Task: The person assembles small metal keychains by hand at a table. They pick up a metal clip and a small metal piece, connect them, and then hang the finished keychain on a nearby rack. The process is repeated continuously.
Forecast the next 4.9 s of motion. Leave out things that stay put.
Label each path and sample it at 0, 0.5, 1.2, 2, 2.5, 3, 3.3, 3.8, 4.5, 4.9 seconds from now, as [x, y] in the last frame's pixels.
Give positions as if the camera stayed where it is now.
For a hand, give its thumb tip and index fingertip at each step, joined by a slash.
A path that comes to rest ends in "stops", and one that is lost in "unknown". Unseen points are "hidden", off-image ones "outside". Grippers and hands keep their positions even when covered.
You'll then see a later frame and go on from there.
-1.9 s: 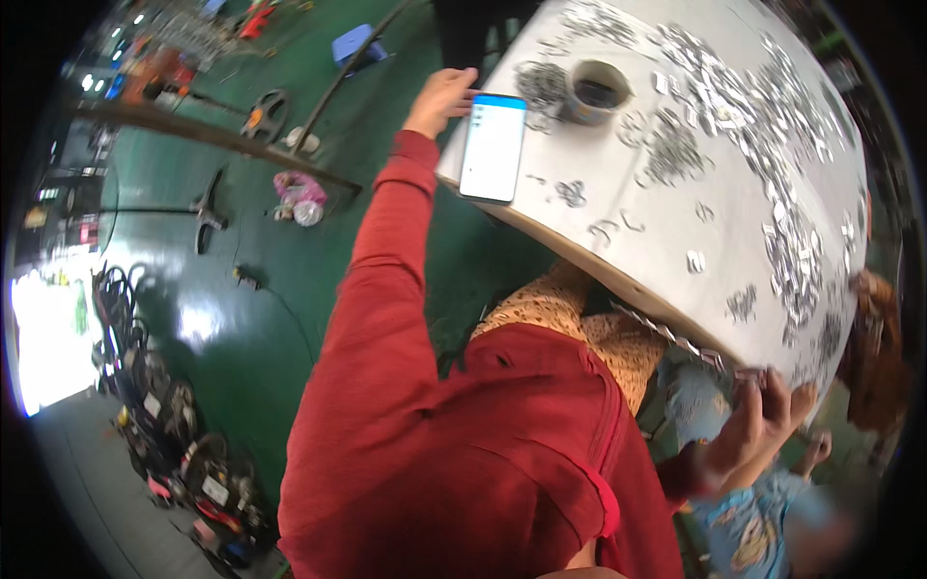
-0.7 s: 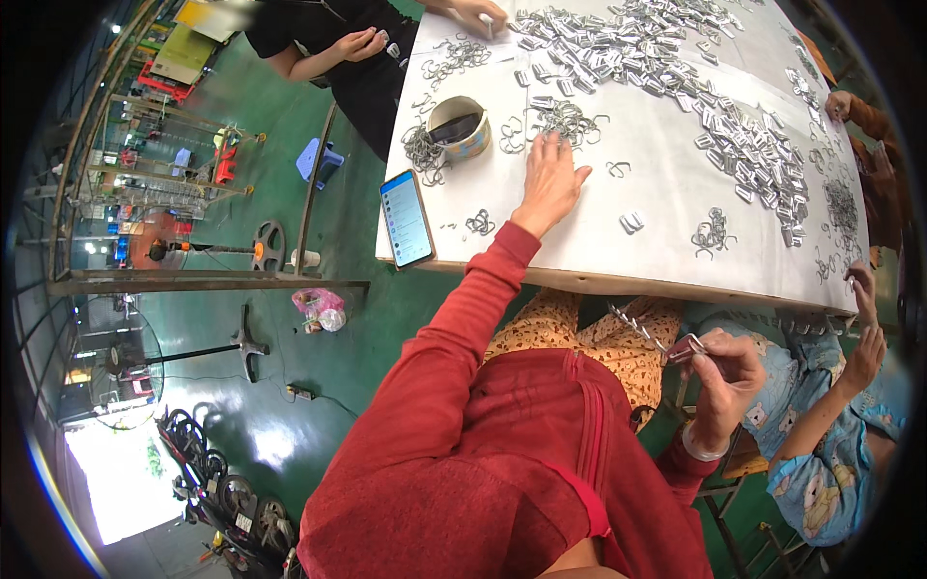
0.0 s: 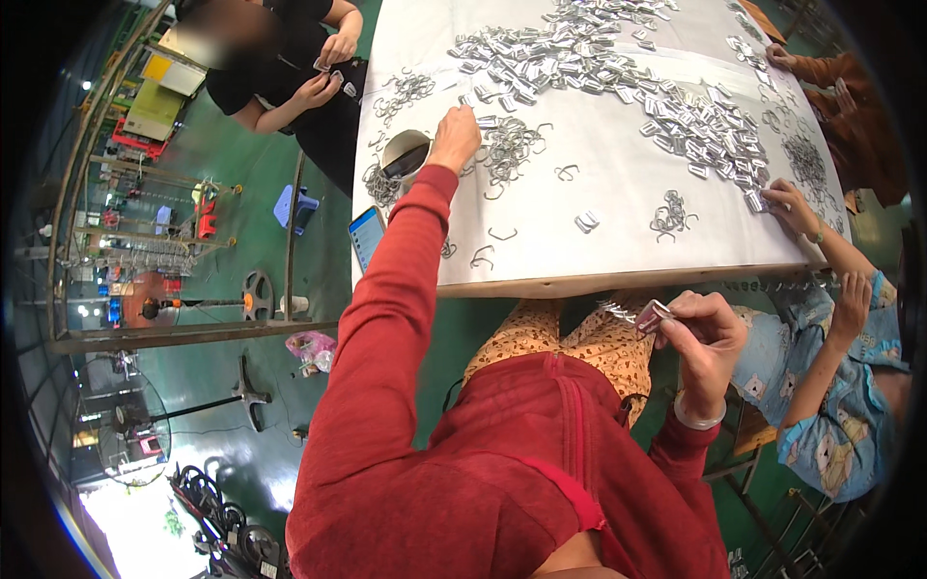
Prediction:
chain of linked metal clips: [636, 316] [631, 333] [607, 350] [611, 333] [610, 320] [614, 314] [616, 307] [610, 312] [612, 297] [629, 284]
left hand: [476, 125]/[472, 117] [578, 212]/[578, 210] [639, 278]/[632, 271] [491, 192]/[484, 187] [504, 157]/[498, 153] [557, 194]/[557, 195] [621, 292]/[622, 286] [612, 303]/[622, 295] [605, 298]/[613, 292] [618, 295]/[618, 287]
right hand: [664, 324]/[676, 313] [667, 332]/[677, 322] [634, 359]/[647, 346] [652, 337]/[665, 330] [649, 333]/[662, 322] [642, 319]/[650, 308] [645, 304]/[647, 294] [656, 295]/[654, 280] [692, 178]/[692, 163] [643, 272]/[650, 243]

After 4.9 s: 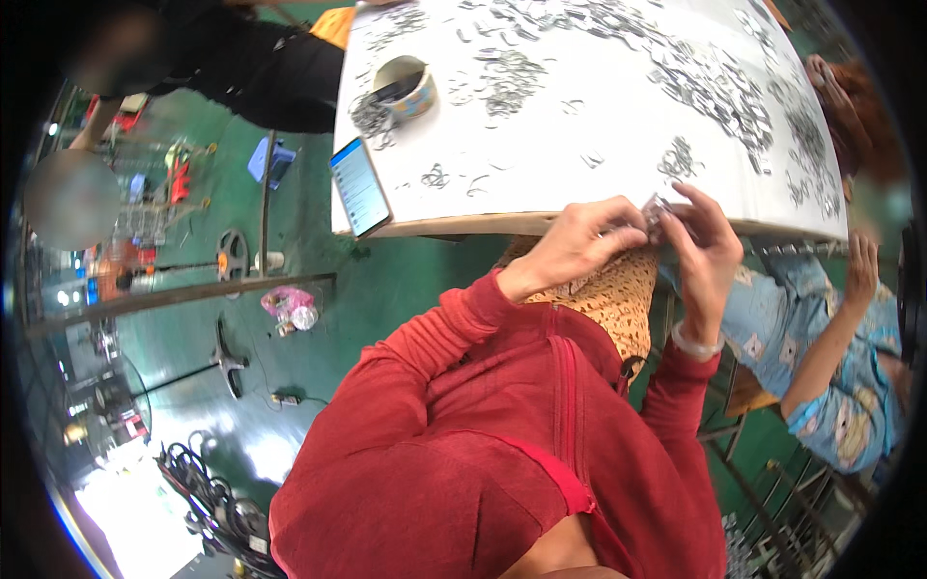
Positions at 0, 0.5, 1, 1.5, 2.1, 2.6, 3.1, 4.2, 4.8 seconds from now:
chain of linked metal clips: [650, 229] [649, 222] [622, 240] [632, 239] [642, 240] [634, 228] [637, 242] [644, 228] [636, 229]
left hand: [639, 239]/[638, 232] [635, 247]/[635, 233] [505, 99]/[505, 96] [531, 82]/[531, 78] [660, 209]/[666, 199] [627, 228]/[637, 220] [626, 242]/[635, 237] [484, 82]/[481, 80] [511, 106]/[510, 102]
right hand: [666, 216]/[674, 185] [669, 223]/[676, 209] [644, 254]/[653, 236] [667, 241]/[670, 228] [678, 221]/[677, 203] [709, 138]/[704, 129] [684, 104]/[686, 95] [671, 244]/[683, 217] [663, 243]/[670, 220]

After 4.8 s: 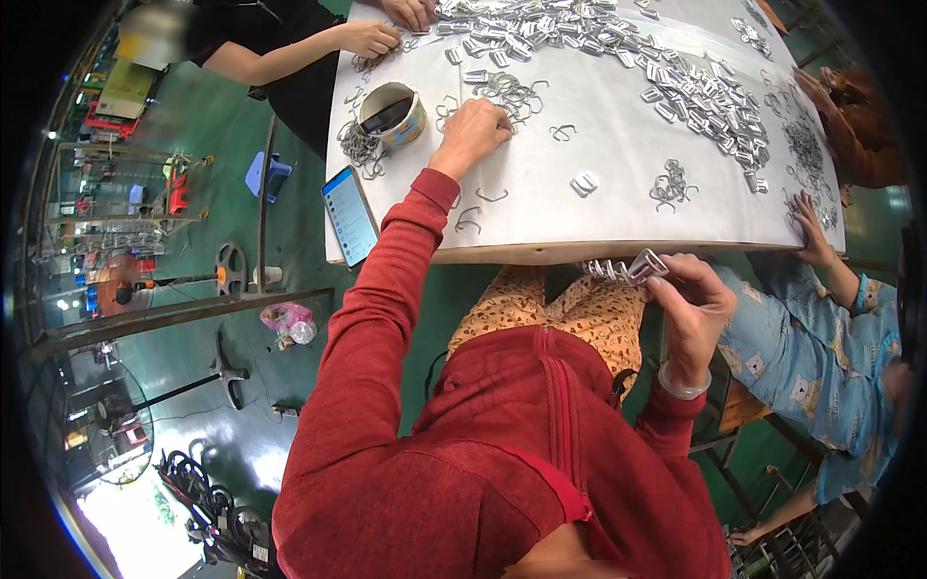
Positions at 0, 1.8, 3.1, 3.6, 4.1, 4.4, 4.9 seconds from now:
chain of linked metal clips: [626, 268] [737, 324] outside outside outside hidden hidden

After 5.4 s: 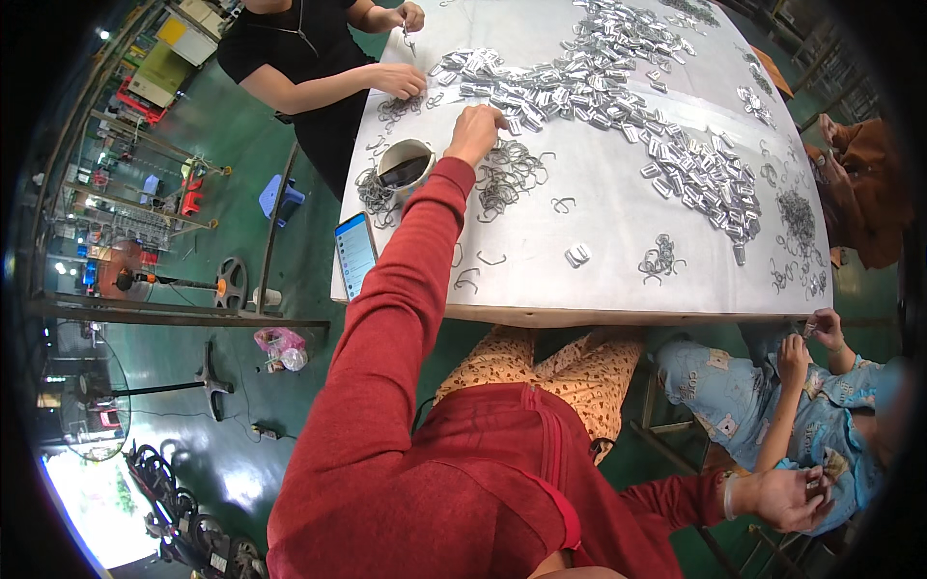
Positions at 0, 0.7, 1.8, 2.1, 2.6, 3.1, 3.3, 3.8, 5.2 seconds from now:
short chain of metal clips: hidden hidden hidden [652, 230] [609, 263] [577, 305] [593, 314] [602, 266] [640, 255]
left hand: [498, 128]/[505, 125] [504, 136]/[507, 127] [599, 310]/[598, 309] [586, 266]/[585, 271] [599, 275]/[595, 265] [571, 297]/[574, 297] [589, 308]/[590, 306] [607, 264]/[607, 259] [534, 131]/[531, 131]
right hand: [821, 507]/[835, 496] [823, 438]/[838, 422] [703, 206]/[702, 195] [646, 235]/[662, 204] [608, 281]/[615, 259] [675, 235]/[677, 217] [669, 193]/[669, 176] [644, 240]/[649, 208] [655, 260]/[662, 240]

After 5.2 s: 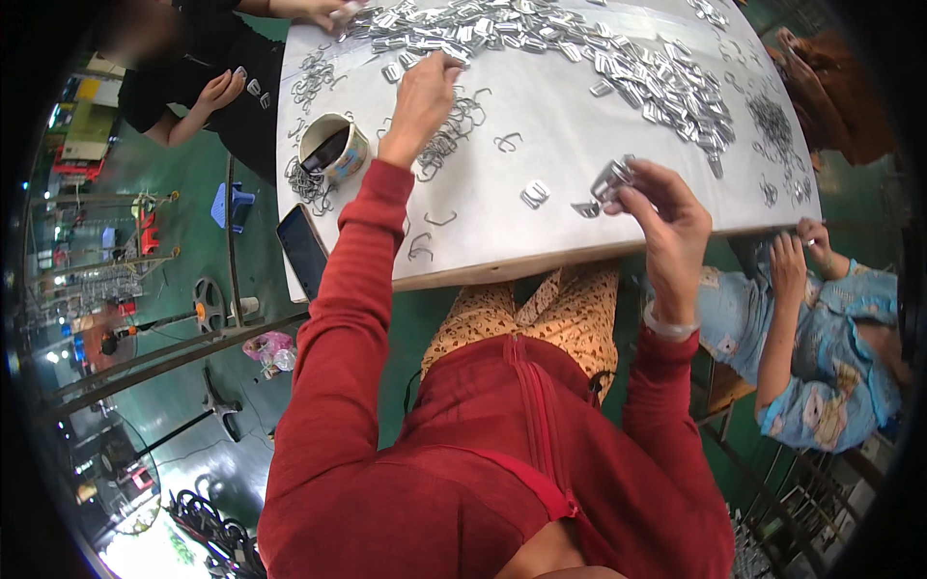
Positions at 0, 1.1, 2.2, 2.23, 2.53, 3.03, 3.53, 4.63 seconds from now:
short chain of metal clips: [604, 187] [549, 260] [606, 275] [606, 274] [597, 279] [606, 297] [611, 304] [627, 288]
left hand: [458, 72]/[456, 73] [560, 267]/[568, 261] [603, 293]/[592, 264] [604, 294]/[593, 264] [593, 301]/[581, 263] [415, 112]/[414, 110] [413, 108]/[411, 107] [610, 295]/[614, 284]
right hand: [622, 191]/[626, 166] [667, 131]/[654, 114] [623, 276]/[634, 247] [623, 278]/[633, 249] [617, 281]/[626, 261] [622, 308]/[631, 289] [628, 314]/[636, 297] [629, 300]/[635, 284]

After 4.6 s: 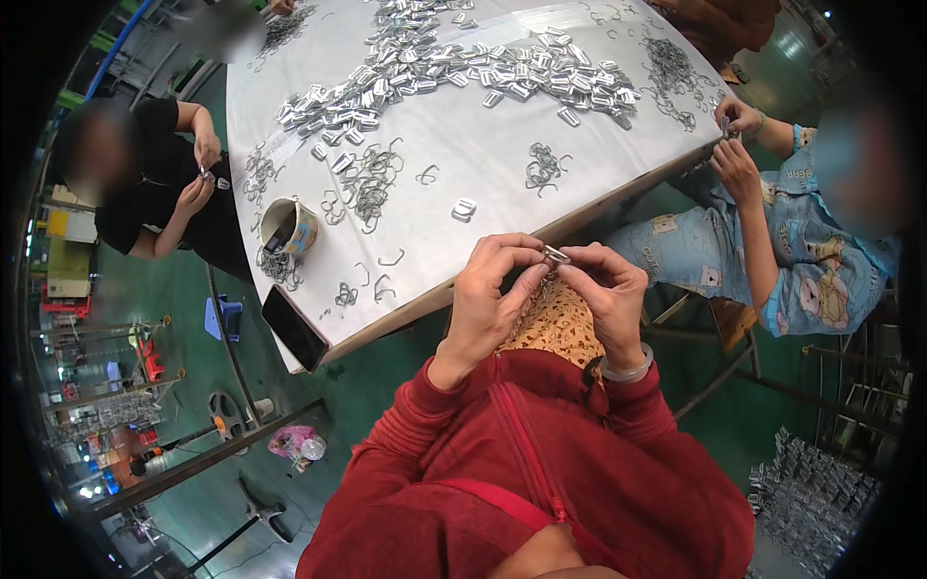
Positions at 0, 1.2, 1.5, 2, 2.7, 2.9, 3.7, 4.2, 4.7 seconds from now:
short chain of metal clips: [555, 258] [551, 291] [528, 299] [559, 243] [538, 250] [536, 254] [544, 293] [543, 268] [550, 273]
left hand: [540, 269]/[539, 258] [544, 304]/[544, 296] [550, 305]/[553, 294] [551, 275]/[551, 259] [374, 174]/[374, 176] [370, 164]/[363, 168] [350, 170]/[352, 168] [526, 281]/[522, 270] [540, 282]/[538, 269]
right hand: [563, 268]/[562, 252] [575, 122]/[568, 106] [566, 139]/[565, 128] [577, 246]/[575, 205] [559, 255]/[556, 226] [559, 257]/[558, 228] [567, 298]/[563, 270] [546, 278]/[549, 254] [555, 284]/[550, 267]

